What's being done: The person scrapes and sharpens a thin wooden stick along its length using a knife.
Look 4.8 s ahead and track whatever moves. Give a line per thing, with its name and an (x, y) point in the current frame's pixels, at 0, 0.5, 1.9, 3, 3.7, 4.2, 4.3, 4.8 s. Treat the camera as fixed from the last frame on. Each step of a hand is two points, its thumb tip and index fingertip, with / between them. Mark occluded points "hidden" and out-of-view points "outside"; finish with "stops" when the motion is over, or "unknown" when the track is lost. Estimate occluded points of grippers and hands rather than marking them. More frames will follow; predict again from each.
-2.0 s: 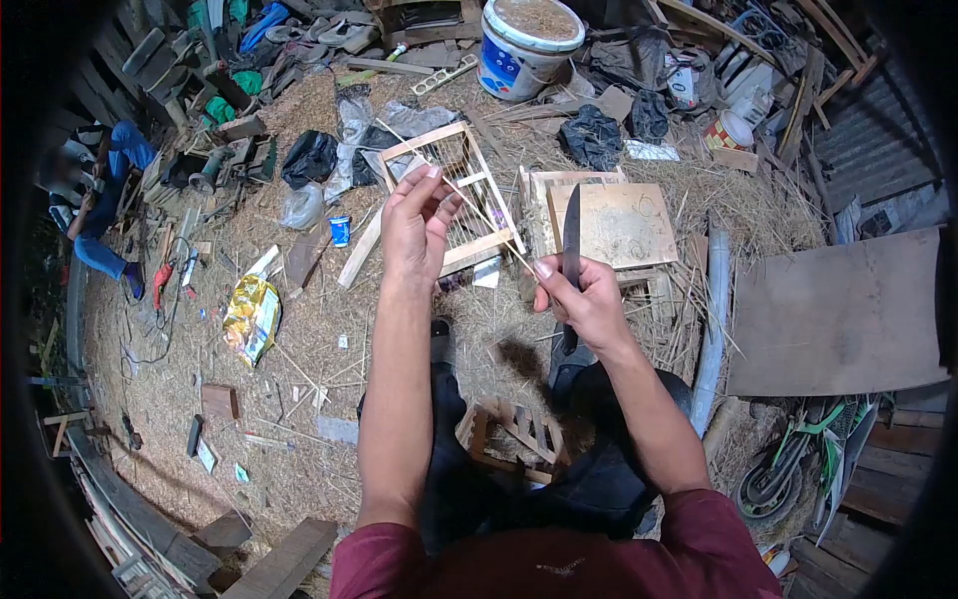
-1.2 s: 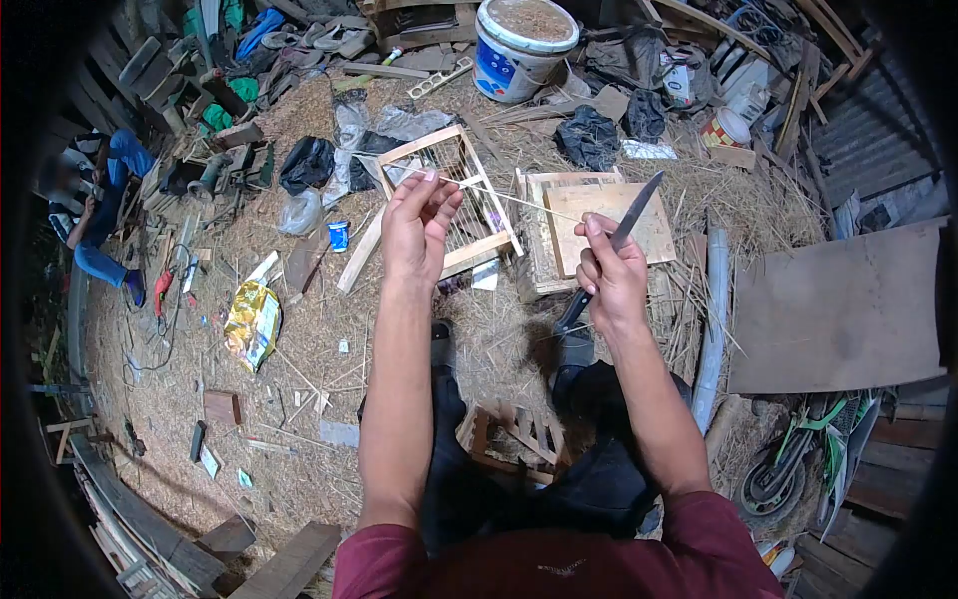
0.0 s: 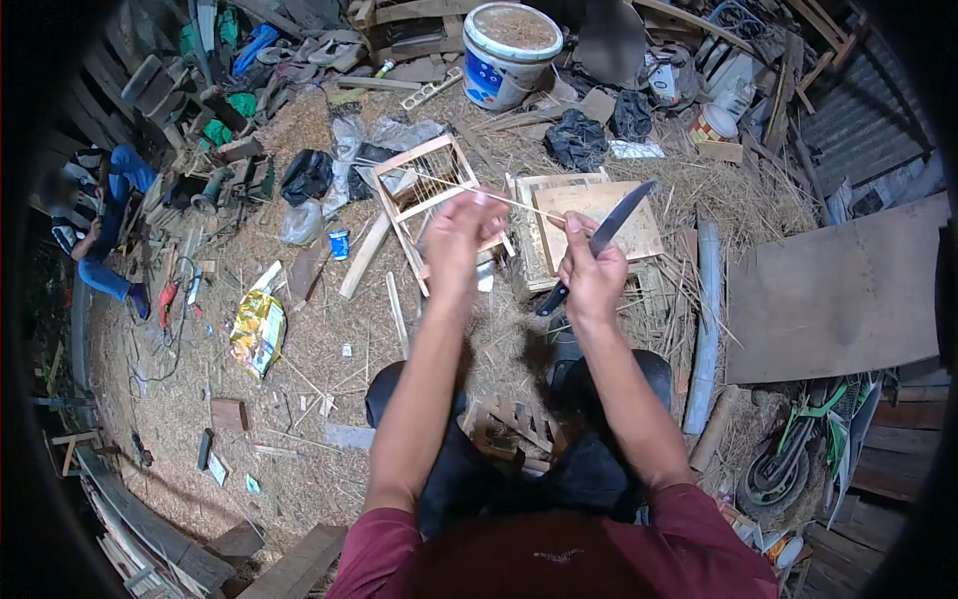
thin wooden stick: (504, 201) (583, 297) (629, 345) (605, 378) (637, 351) (618, 357) (634, 337) (589, 395)
black-handled knife: (600, 240) (668, 325) (631, 372) (647, 357) (643, 362) (649, 370) (632, 374) (660, 354)
left hand: (482, 195)/(489, 194) (586, 305)/(588, 309) (607, 380)/(608, 381) (554, 431)/(548, 436) (591, 400)/(588, 402) (566, 417)/(565, 418) (590, 382)/(588, 384) (532, 451)/(533, 450)
right hand: (574, 219)/(565, 214) (667, 336)/(641, 336) (635, 382)/(641, 377) (651, 371)/(654, 370) (647, 376)/(651, 376) (656, 379)/(659, 377) (637, 384)/(644, 383) (665, 368)/(667, 369)

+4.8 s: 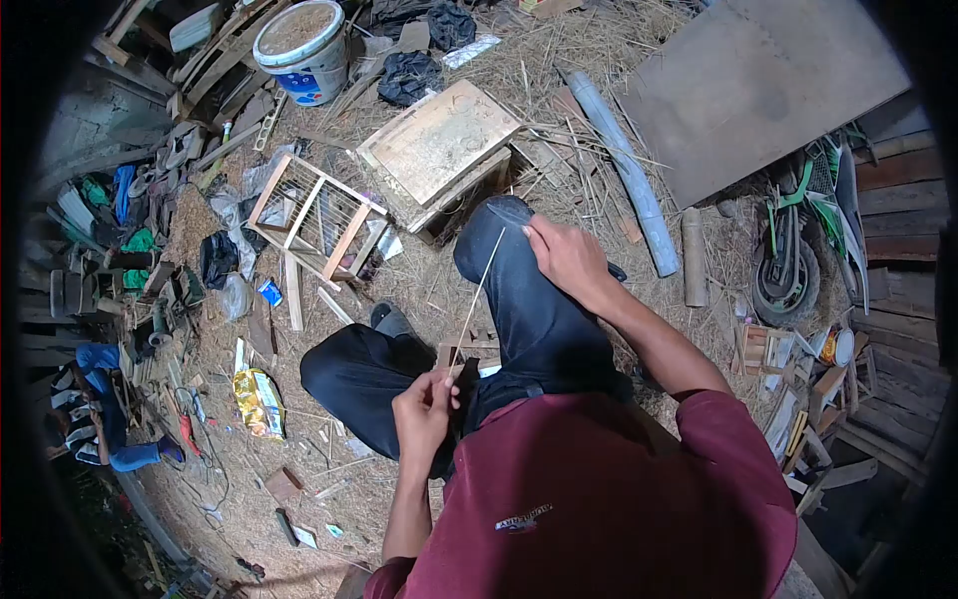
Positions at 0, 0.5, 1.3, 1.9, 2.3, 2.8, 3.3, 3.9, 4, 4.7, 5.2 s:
thin wooden stick: (476, 299) (493, 220) (500, 211) (472, 287) (498, 202) (487, 265) (488, 211) (477, 257) (489, 222) (488, 253) (492, 280)
black-handled knife: (521, 225) (503, 240) (497, 249) (517, 213) (490, 254) (503, 234) (491, 249) (501, 240) (498, 249) (503, 242) (517, 231)
left hand: (448, 377)/(452, 375) (481, 283)/(484, 286) (483, 277)/(485, 278) (449, 376)/(450, 375) (475, 273)/(478, 277) (457, 344)/(460, 349) (473, 273)/(475, 275) (455, 340)/(457, 344) (474, 293)/(475, 296) (467, 328)/(469, 332) (464, 366)/(466, 371)
right hand: (533, 235)/(540, 234) (515, 251)/(522, 243) (531, 264)/(495, 242) (543, 238)/(522, 203) (519, 274)/(489, 244) (530, 256)/(506, 223) (523, 272)/(491, 240) (531, 267)/(504, 231) (533, 275)/(501, 242) (534, 270)/(507, 235) (544, 261)/(519, 222)

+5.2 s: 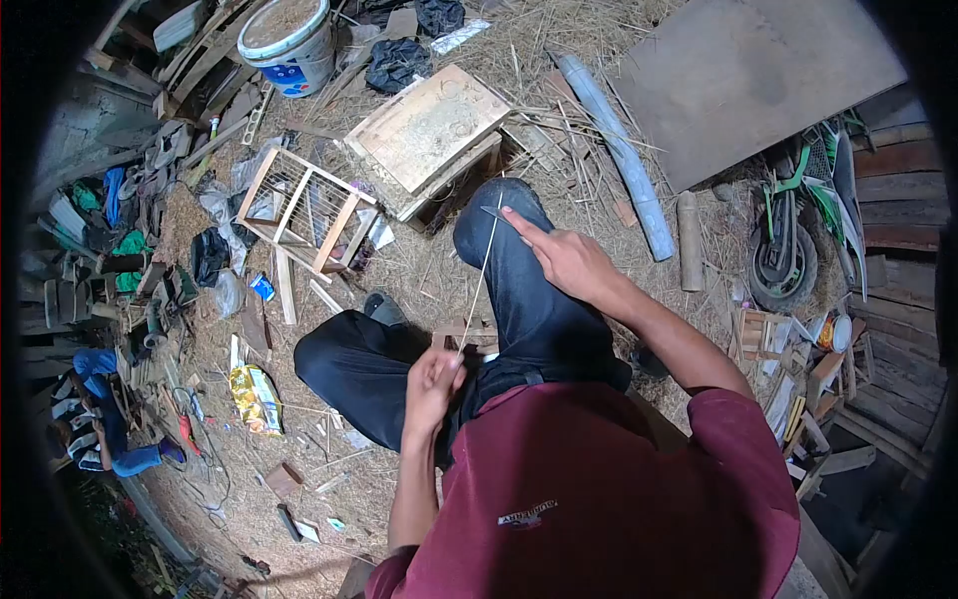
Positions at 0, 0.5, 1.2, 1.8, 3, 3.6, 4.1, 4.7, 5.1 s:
thin wooden stick: (484, 268) (512, 216) (485, 213) (491, 251) (464, 201) (454, 180) (456, 161) (494, 213) (441, 316)
black-handled knife: (507, 217) (496, 227) (495, 227) (505, 221) (569, 194) (508, 142) (516, 119) (502, 234) (522, 215)
left hand: (457, 358)/(459, 362) (487, 279)/(492, 282) (462, 289)/(464, 292) (461, 332)/(464, 335) (448, 305)/(451, 305) (442, 326)/(449, 321) (444, 291)/(451, 293) (472, 275)/(470, 279) (419, 398)/(421, 408)
right hand: (537, 248)/(510, 208) (525, 249)/(496, 214) (520, 249)/(492, 212) (529, 244)/(505, 208) (544, 187)/(544, 191) (454, 151)/(457, 154) (499, 134)/(478, 141) (512, 245)/(530, 239) (532, 222)/(545, 223)

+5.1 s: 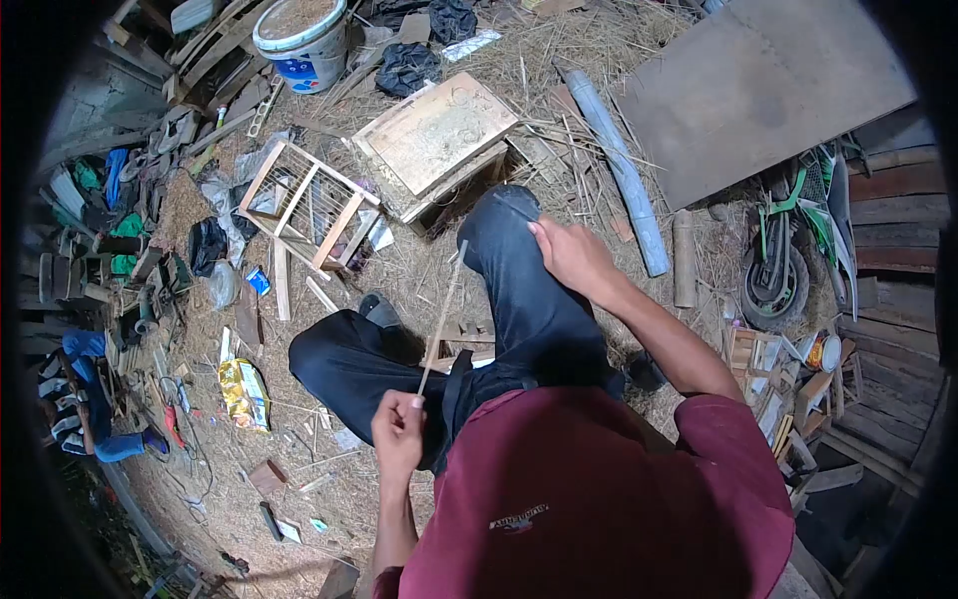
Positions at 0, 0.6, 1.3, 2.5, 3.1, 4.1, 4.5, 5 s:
thin wooden stick: (443, 316) (495, 229) (507, 205) (472, 297) (504, 218) (480, 283) (485, 245) (473, 278)
black-handled knife: (528, 222) (511, 239) (512, 238) (536, 216) (504, 233) (520, 221) (510, 236) (529, 216)
left hand: (417, 397)/(419, 406) (468, 301)/(468, 307) (484, 275)/(486, 282) (439, 377)/(437, 385) (473, 291)/(470, 296) (446, 346)/(442, 346) (447, 318)/(442, 319) (426, 356)/(422, 352)
right hand: (537, 228)/(549, 230) (526, 253)/(531, 245) (522, 249)/(533, 247) (549, 234)/(547, 222) (540, 262)/(503, 225) (547, 253)/(522, 213) (529, 261)/(506, 218) (556, 252)/(532, 209)

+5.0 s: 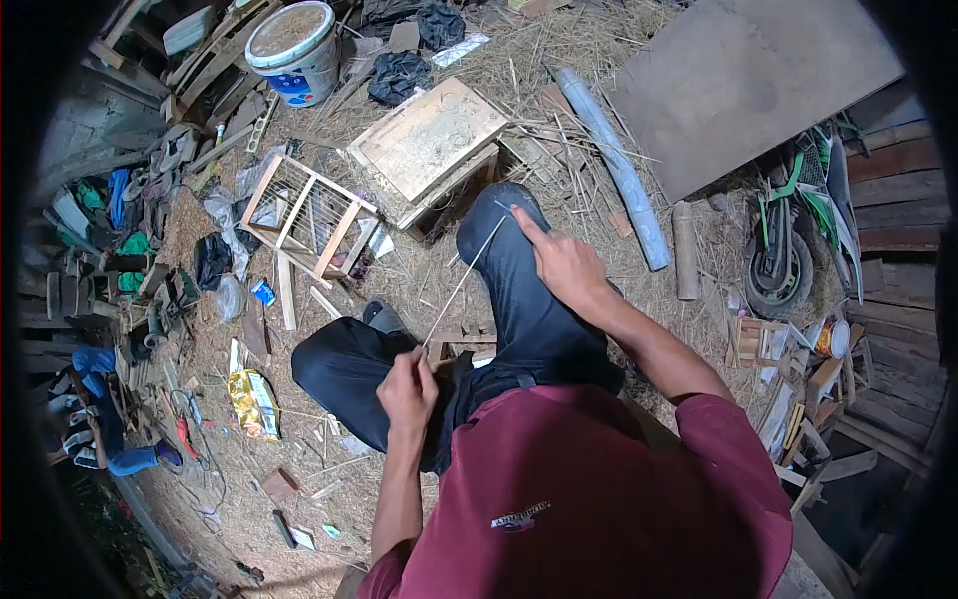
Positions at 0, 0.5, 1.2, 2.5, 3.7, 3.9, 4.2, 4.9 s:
thin wooden stick: (464, 279) (493, 220) (488, 227) (489, 263) (438, 275) (496, 211) (491, 245) (501, 222)
black-handled knife: (516, 214) (493, 231) (500, 234) (508, 213) (529, 210) (491, 240) (508, 223) (488, 248)
left hand: (421, 357)/(418, 352) (465, 280)/(460, 279) (465, 305)/(466, 309) (462, 334)/(467, 343) (429, 354)/(434, 362) (481, 275)/(488, 283) (470, 311)/(472, 319) (472, 277)/(470, 283)
right hand: (545, 248)/(519, 208) (524, 260)/(494, 225) (524, 255)/(495, 221) (537, 243)/(508, 210) (537, 222)/(521, 189) (524, 262)/(487, 236) (536, 247)/(509, 216) (520, 271)/(485, 243)

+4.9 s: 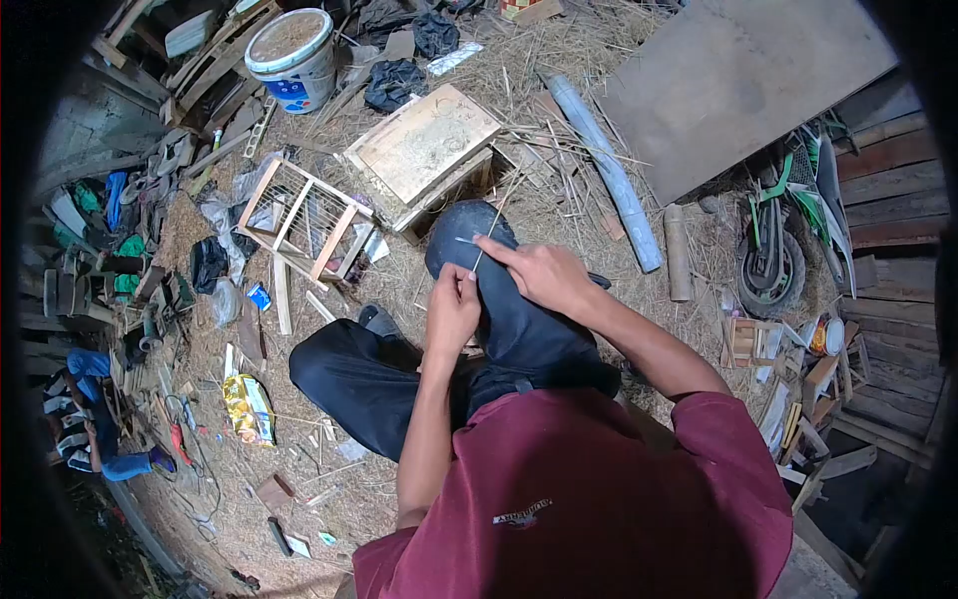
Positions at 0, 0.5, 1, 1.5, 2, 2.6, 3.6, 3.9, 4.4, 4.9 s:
thin wooden stick: (495, 219) (469, 299) (480, 216) (431, 281) (467, 282) (491, 216) (471, 267) (475, 238) (478, 242) (477, 277)
black-handled knife: (484, 244) (502, 227) (474, 245) (498, 221) (499, 215) (492, 230) (522, 190) (470, 256) (480, 254) (484, 230)
left hand: (468, 273)/(466, 279) (434, 373)/(433, 383) (454, 281)/(448, 283) (410, 359)/(406, 362) (436, 348)/(429, 351) (474, 286)/(478, 295) (445, 340)/(451, 351) (459, 309)/(462, 318) (461, 316)/(461, 325) (459, 353)/(460, 362)
right hand: (515, 267)/(481, 239) (522, 250)/(500, 219) (504, 266)/(470, 237) (521, 245)/(498, 210) (524, 239)/(501, 208) (521, 252)/(491, 225) (543, 210)/(521, 184) (508, 266)/(473, 242) (513, 263)/(480, 244) (516, 249)/(485, 225)

